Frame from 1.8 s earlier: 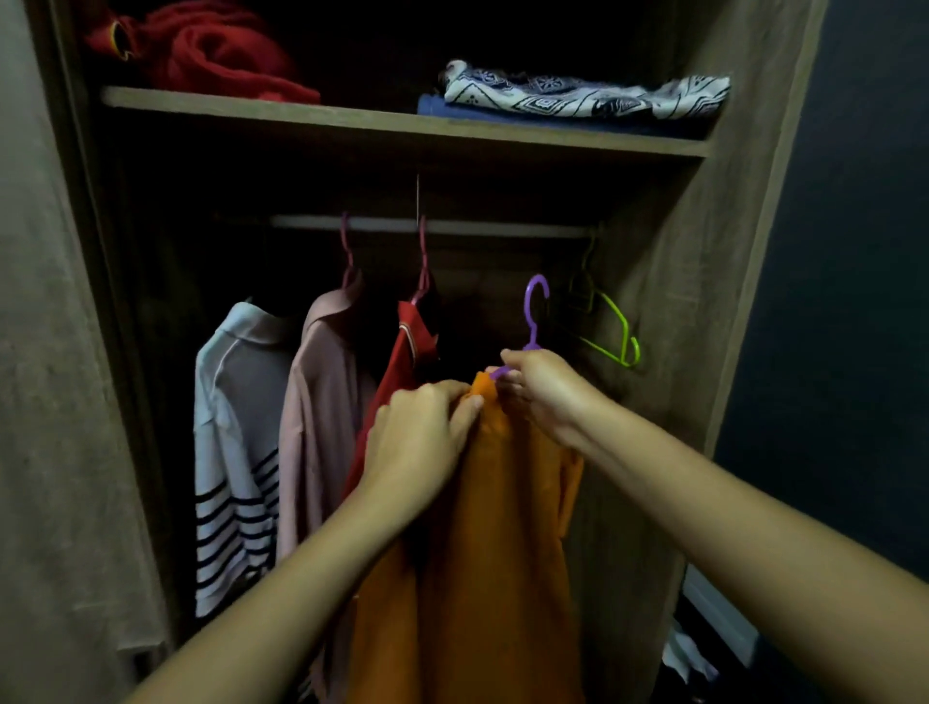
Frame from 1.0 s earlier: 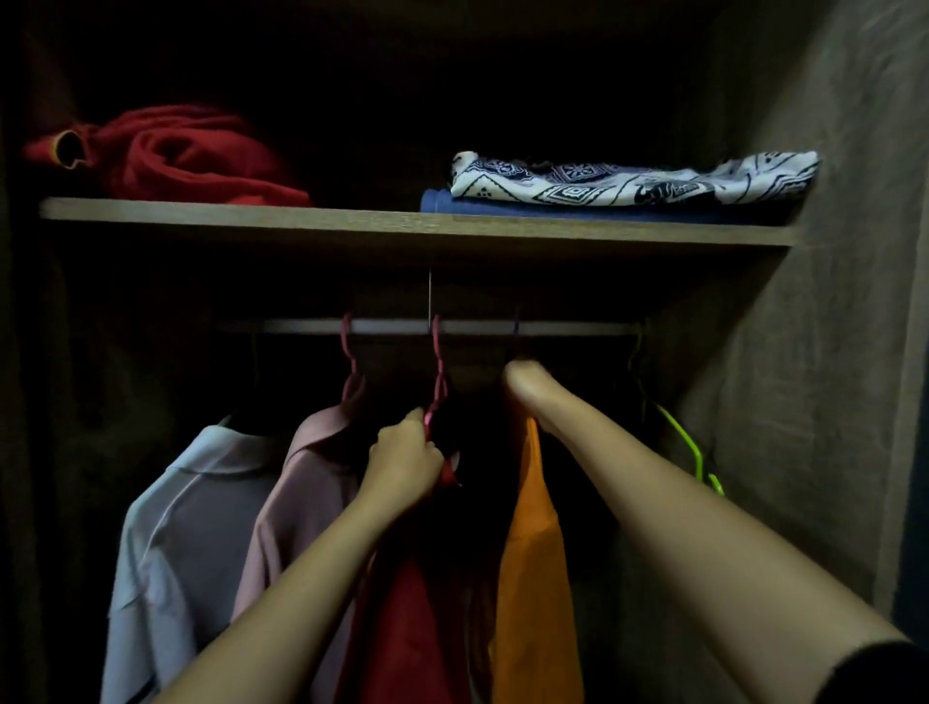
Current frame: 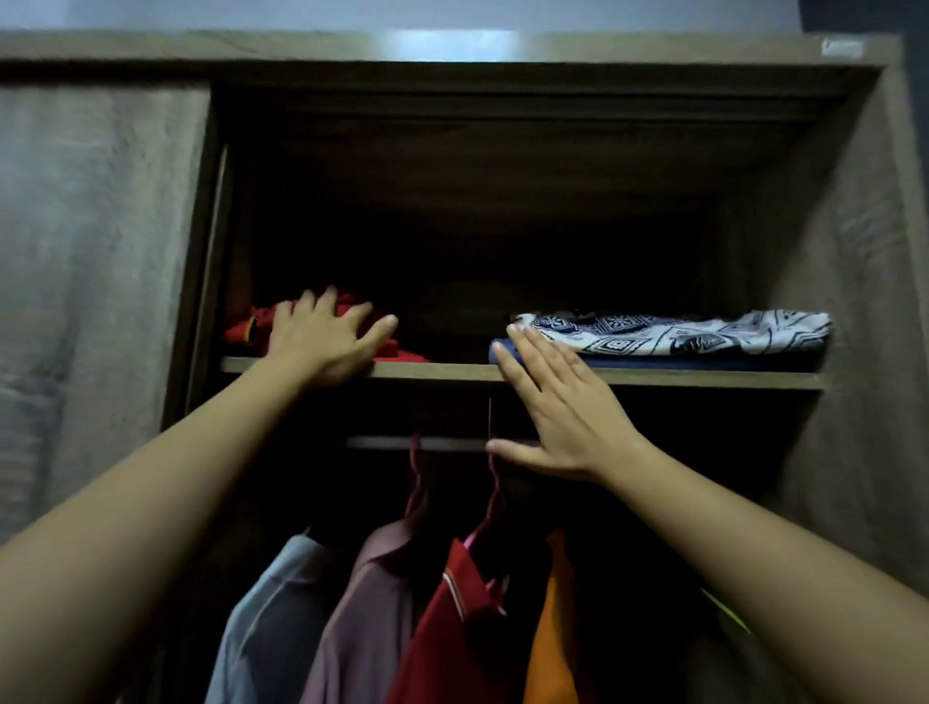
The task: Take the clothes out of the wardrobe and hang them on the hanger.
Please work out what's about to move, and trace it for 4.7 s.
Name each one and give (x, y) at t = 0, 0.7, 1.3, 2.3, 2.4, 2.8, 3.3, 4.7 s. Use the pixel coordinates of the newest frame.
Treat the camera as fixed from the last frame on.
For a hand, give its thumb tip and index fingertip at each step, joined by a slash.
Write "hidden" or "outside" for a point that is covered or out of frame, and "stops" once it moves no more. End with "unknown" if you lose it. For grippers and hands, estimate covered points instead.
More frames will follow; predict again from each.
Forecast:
red polo shirt with yellow trim: (341, 322) (383, 324) (317, 559) outside outside outside outside hidden
left hand: (394, 324)/(364, 304) (361, 344)/(366, 277) (323, 556)/(313, 466) outside outside outside (205, 694)/outside outside
right hand: (489, 436)/(507, 347) (476, 426)/(509, 323) (357, 612)/(369, 462) (618, 669)/(606, 628) (612, 657)/(607, 619) (575, 640)/(587, 608) outside/(522, 652) outside

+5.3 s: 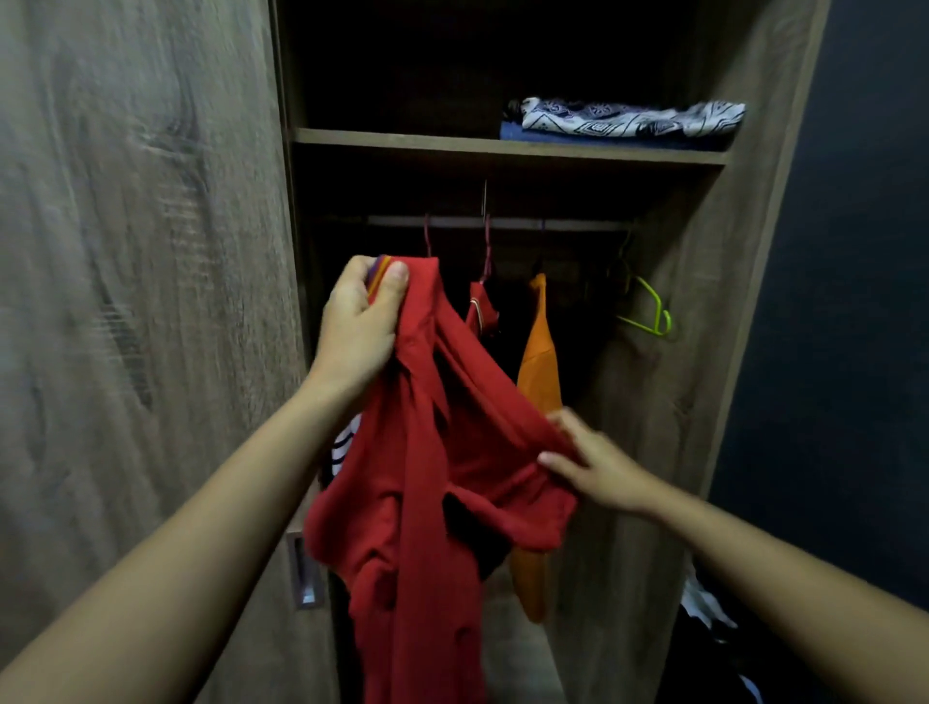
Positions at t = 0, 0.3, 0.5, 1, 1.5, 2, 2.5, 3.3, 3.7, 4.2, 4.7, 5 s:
red polo shirt with yellow trim: (428, 486) (481, 533) (519, 536) (612, 493) (693, 462) (682, 451) (673, 473) (591, 495) (576, 544) (574, 580) (555, 559) (571, 571)
lime green plastic hanger: (644, 302) (644, 302) (644, 302) (644, 302) (644, 302) (648, 305) (599, 294) (516, 403) (500, 383) (540, 440) (551, 435) (553, 415)
left hand: (405, 267)/(402, 287) (382, 306)/(369, 296) (437, 340)/(443, 318) (512, 365)/(514, 352) (632, 299)/(633, 298) (656, 282)/(637, 272) (594, 312)/(595, 287) (452, 413)/(465, 413) (513, 504)/(509, 472) (392, 513)/(420, 473) (383, 456)/(399, 417) (488, 483)/(494, 429)
right hand: (538, 445)/(536, 420) (611, 333)/(584, 342) (615, 383)/(583, 342) (718, 368)/(660, 366) (690, 357)/(662, 331) (686, 355)/(656, 328) (686, 351)/(664, 327) (563, 392)/(542, 356) (529, 340)/(543, 331) (571, 406)/(550, 377) (579, 412)/(567, 388) (575, 389)/(573, 377)

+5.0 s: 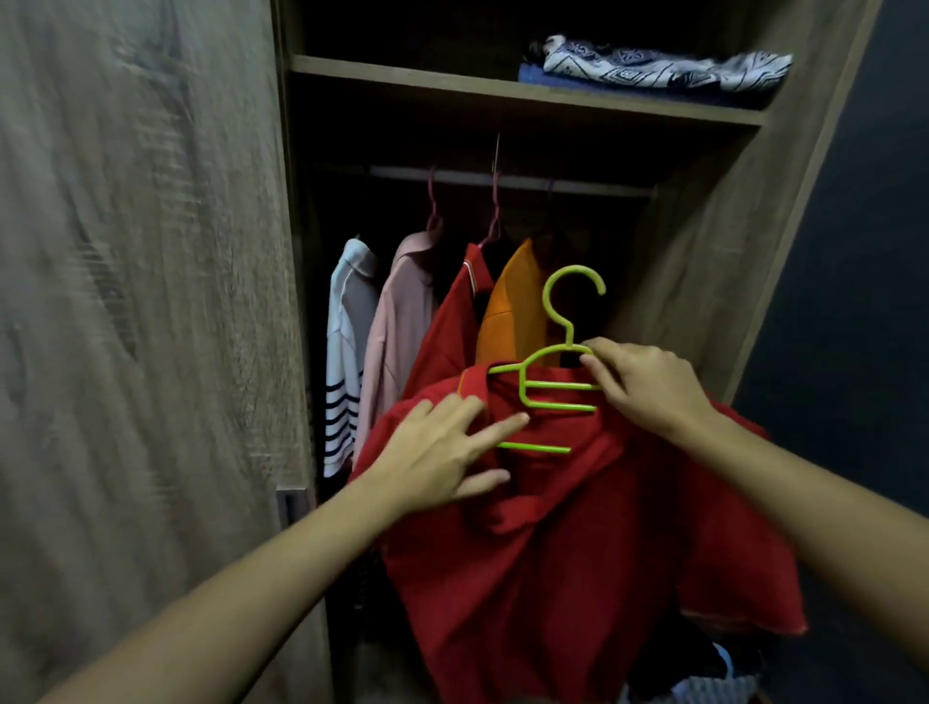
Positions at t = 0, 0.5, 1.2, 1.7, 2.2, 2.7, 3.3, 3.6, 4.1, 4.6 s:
orange shirt on purple hanger: (511, 316) (511, 316) (511, 316) (511, 316) (511, 316) (511, 316) (536, 368) (563, 363) (551, 346) (543, 349)
red polo shirt with yellow trim: (566, 544) (556, 558) (516, 554) (497, 554) (477, 569) (550, 523) (617, 417) (628, 394) (596, 377) (585, 380)
lime green plastic hanger: (557, 386) (573, 390) (537, 389) (557, 391) (571, 397) (619, 327) (637, 272) (636, 242) (606, 218) (602, 234)
left hand: (486, 452)/(495, 397) (483, 391)/(472, 375) (476, 380)/(468, 360) (497, 376)/(482, 358) (535, 385)/(532, 374) (613, 378)/(599, 352) (522, 284)/(516, 284) (553, 269)/(548, 277) (549, 261)/(548, 244) (546, 268)/(545, 244)
right hand: (583, 359)/(581, 347) (628, 376)/(618, 367) (630, 372)/(636, 405) (633, 405)/(629, 397) (584, 377)/(585, 386) (618, 324)/(604, 345) (621, 311)/(615, 289) (619, 271)/(614, 276) (588, 241)/(587, 254) (588, 258)/(584, 269)

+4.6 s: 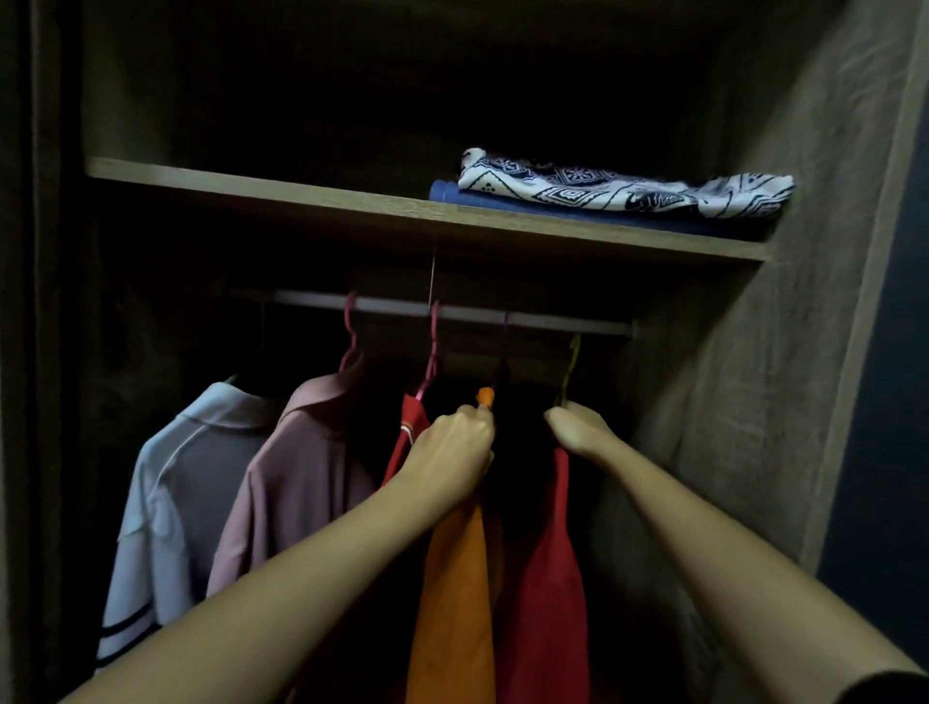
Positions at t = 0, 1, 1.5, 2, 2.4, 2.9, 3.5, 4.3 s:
orange shirt on purple hanger: (456, 588) (475, 581) (468, 611) (476, 641) (476, 641) (476, 641) (476, 641) hidden
red polo shirt with yellow trim: (549, 602) (564, 591) (612, 627) (596, 616) (596, 616) (596, 616) (596, 616) hidden
lime green plastic hanger: (566, 386) (578, 364) (587, 370) (587, 370) hidden hidden hidden hidden
wooden sliding wardrobe door: (1, 495) (1, 495) (1, 495) (1, 495) (1, 495) outside (217, 597) (420, 609)
left hand: (481, 437)/(483, 401) (501, 442)/(492, 401) (501, 433)/(486, 413) (310, 554)/(316, 487) outside/(57, 693) outside outside outside
right hand: (551, 414)/(546, 428) (556, 408)/(587, 388) (595, 452)/(621, 404) outside/(352, 640) outside outside outside outside

